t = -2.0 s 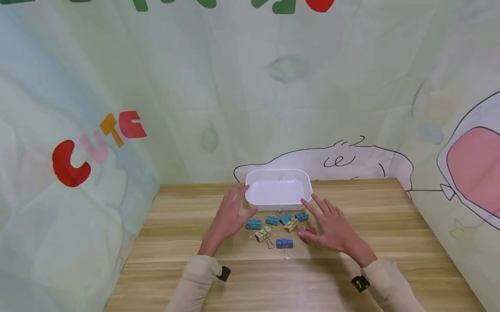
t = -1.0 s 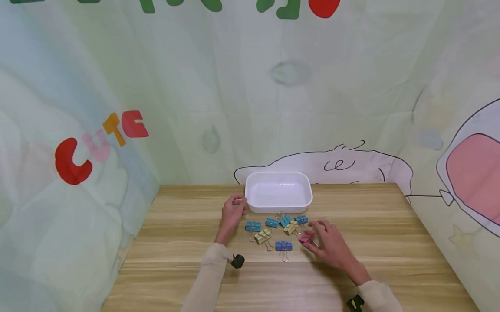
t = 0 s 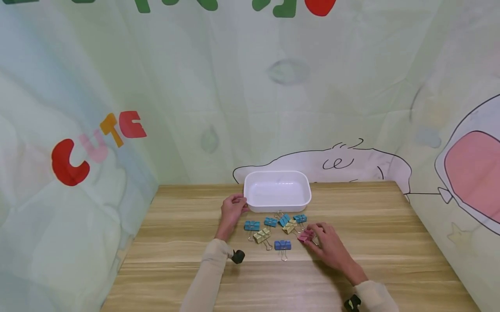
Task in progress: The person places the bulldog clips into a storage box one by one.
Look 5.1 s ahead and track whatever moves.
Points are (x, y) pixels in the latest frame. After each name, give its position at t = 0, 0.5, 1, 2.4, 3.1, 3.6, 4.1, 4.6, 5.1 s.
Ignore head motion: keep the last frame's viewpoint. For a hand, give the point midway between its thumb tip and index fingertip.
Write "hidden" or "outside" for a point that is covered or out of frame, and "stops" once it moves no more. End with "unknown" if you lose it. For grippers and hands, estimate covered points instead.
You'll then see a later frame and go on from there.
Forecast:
pink bulldog clip: (305, 236) (304, 236) (304, 237) (306, 212) (295, 195) (291, 191) (282, 197) stops
right hand: (295, 234) (293, 237) (294, 237) (297, 213) (284, 196) (281, 191) (280, 191) (284, 201) (288, 214)

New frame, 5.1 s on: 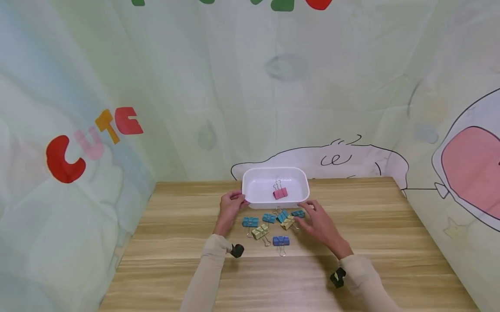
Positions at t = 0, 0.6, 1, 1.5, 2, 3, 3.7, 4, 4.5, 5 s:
teal bulldog clip: (298, 214) (298, 214) (298, 214) (299, 215) (302, 216) (304, 202) (297, 185) (295, 185) (295, 186) (288, 198)
right hand: (286, 210) (286, 213) (285, 215) (285, 214) (289, 215) (293, 203) (286, 187) (285, 186) (284, 188) (285, 183)

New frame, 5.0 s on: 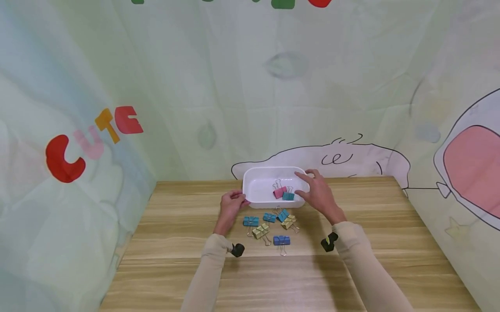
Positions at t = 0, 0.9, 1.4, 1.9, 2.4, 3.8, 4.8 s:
yellow bulldog clip: (288, 222) (288, 222) (288, 222) (287, 223) (286, 222) (288, 209) (274, 188)
right hand: (285, 182) (277, 195) (274, 214) (277, 222) (276, 223) (278, 209) (263, 189)

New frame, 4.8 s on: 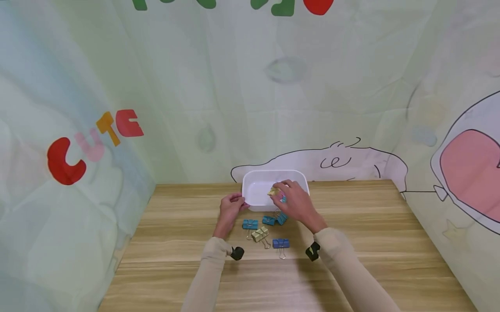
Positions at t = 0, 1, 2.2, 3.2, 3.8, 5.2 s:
dark blue bulldog clip: (281, 244) (281, 244) (281, 244) (280, 244) (279, 242) (265, 190)
right hand: (263, 192) (255, 184) (268, 220) (270, 242) (269, 241) (255, 192)

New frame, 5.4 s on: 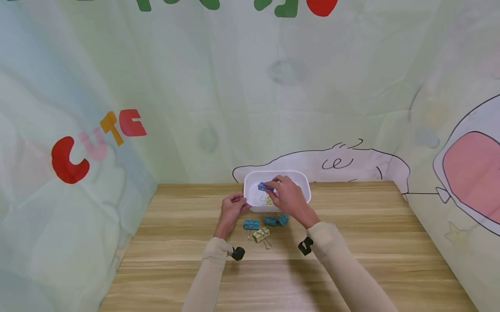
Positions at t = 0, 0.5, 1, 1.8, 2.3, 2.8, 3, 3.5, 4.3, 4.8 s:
dark blue bulldog clip: (265, 186) (263, 182) (265, 200) stops
right hand: (255, 189) (254, 184) (254, 182) (269, 200) (271, 215) (272, 217) (271, 216) (272, 218) (272, 215) (270, 210)

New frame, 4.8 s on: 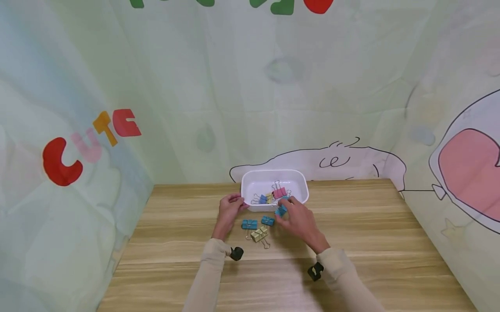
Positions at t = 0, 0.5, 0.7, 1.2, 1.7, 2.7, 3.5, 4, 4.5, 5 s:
teal bulldog clip: (281, 211) (280, 202) (282, 193) (284, 180) (285, 179) hidden (290, 198) stops
right hand: (268, 210) (267, 199) (269, 193) (270, 182) (271, 178) (260, 202) (261, 222) stops

